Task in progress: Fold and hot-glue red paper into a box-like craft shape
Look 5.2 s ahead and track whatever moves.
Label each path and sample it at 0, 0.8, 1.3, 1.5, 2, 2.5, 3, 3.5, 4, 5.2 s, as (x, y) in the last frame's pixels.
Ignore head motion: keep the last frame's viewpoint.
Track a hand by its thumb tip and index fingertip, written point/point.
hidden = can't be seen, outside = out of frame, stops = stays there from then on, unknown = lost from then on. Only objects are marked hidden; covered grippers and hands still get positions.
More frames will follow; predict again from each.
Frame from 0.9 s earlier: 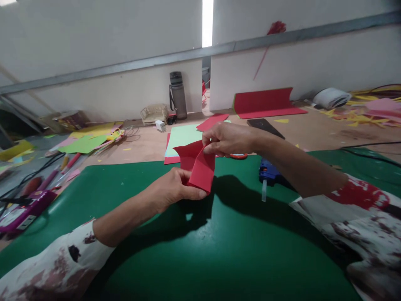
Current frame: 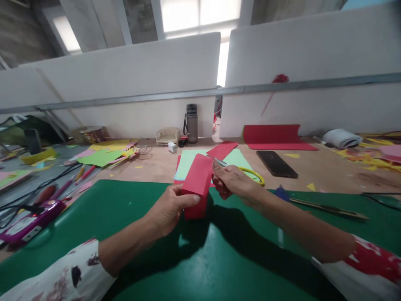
red folded paper box: (197, 184) (206, 186) (204, 189) (207, 188) (205, 189) (204, 190) (202, 178) (192, 200) (194, 198) (201, 200)
left hand: (204, 200)/(204, 192) (212, 221)/(206, 220) (207, 223)/(202, 219) (210, 220)/(206, 220) (214, 215)/(213, 205) (215, 217)/(212, 204) (206, 202)/(203, 199) (180, 220)/(179, 221) (185, 219)/(184, 226) (195, 217)/(192, 217)
right hand: (210, 159)/(220, 183) (212, 155)/(224, 176) (211, 168)/(215, 174) (212, 167)/(215, 169) (212, 166)/(215, 159) (212, 166)/(216, 156) (216, 163)/(219, 156) (218, 206)/(201, 200) (220, 216)/(219, 226) (228, 210)/(218, 215)

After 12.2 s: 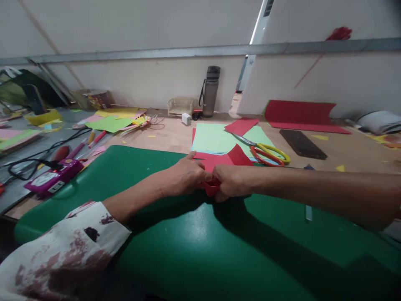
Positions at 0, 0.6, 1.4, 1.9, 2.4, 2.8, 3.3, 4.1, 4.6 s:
red folded paper box: (215, 169) (214, 170) (217, 167) (216, 164) (217, 165) (217, 164) (216, 164) (225, 171) (234, 186)
left hand: (205, 186)/(205, 189) (203, 184)/(203, 190) (220, 189)/(219, 190) (222, 192)/(220, 195) (222, 193)/(222, 197) (222, 194)/(223, 196) (221, 194)/(221, 196) (224, 195)/(224, 202) (206, 178)/(212, 185)

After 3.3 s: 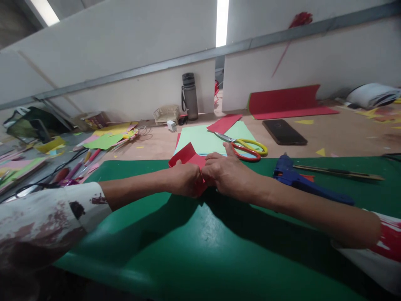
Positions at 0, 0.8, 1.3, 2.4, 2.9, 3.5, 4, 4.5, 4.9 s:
red folded paper box: (192, 165) (200, 170) (208, 184) (204, 193) (202, 196) (191, 189) (173, 175) stops
blue hot glue gun: (296, 178) (296, 178) (296, 178) (291, 174) (295, 176) (283, 181) (278, 178) (273, 176) (295, 180)
left hand: (194, 193)/(194, 194) (193, 193)/(195, 199) (179, 180)/(186, 185) (230, 229)/(236, 219) (173, 156)/(172, 150) (171, 163)/(184, 146) (173, 146)/(180, 132) (175, 192)/(178, 167) (177, 201)/(180, 169)
right hand: (216, 176)/(213, 185) (213, 191)/(214, 198) (221, 173)/(219, 166) (293, 177)/(297, 171) (305, 189)/(296, 169) (296, 190)/(288, 170) (217, 198)/(207, 181) (272, 187)/(268, 167) (316, 188)/(306, 171)

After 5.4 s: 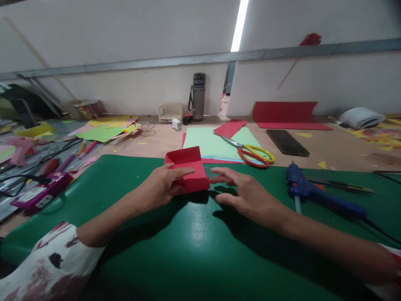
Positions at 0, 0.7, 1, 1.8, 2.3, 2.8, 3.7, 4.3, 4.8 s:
red folded paper box: (187, 171) (196, 181) (195, 180) (198, 180) (198, 179) (199, 179) (200, 184) stops
left hand: (182, 186)/(193, 172) (193, 193)/(210, 186) (192, 208)/(211, 200) (210, 239)/(206, 210) (213, 245)/(206, 212) (215, 242)/(205, 218) (215, 252)/(209, 220) stops
right hand: (216, 196)/(207, 172) (213, 205)/(206, 176) (216, 199)/(209, 172) (227, 199)/(218, 200) (226, 215)/(217, 210) (221, 213)/(223, 218) (216, 211)/(217, 217) (217, 204)/(220, 214) (216, 203)/(221, 211)

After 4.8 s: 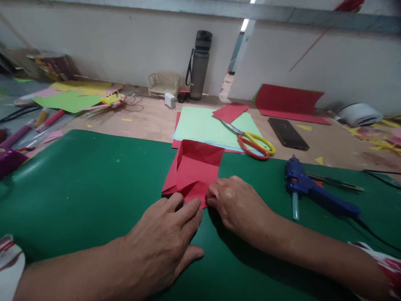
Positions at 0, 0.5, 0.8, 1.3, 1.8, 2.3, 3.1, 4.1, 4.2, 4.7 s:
red folded paper box: (194, 173) (193, 172) (193, 172) (193, 172) (194, 173) (194, 173) (195, 176) (189, 175) (188, 175) (178, 174)
left hand: (204, 252)/(202, 214) (203, 249)/(203, 213) (209, 258)/(209, 211) (212, 260)/(209, 212) (209, 262)/(207, 215) (213, 268)/(209, 215) (211, 267)/(209, 219) (199, 216)/(200, 207) (196, 218)/(200, 209) (183, 229)/(182, 216)
right hand: (211, 196)/(216, 204) (210, 195)/(215, 203) (210, 198)/(219, 203) (209, 198)/(221, 204) (212, 198)/(218, 201) (215, 197)/(218, 201) (223, 178)/(226, 184) (234, 191)/(214, 188) (223, 186)/(218, 197) (201, 177)/(198, 188)

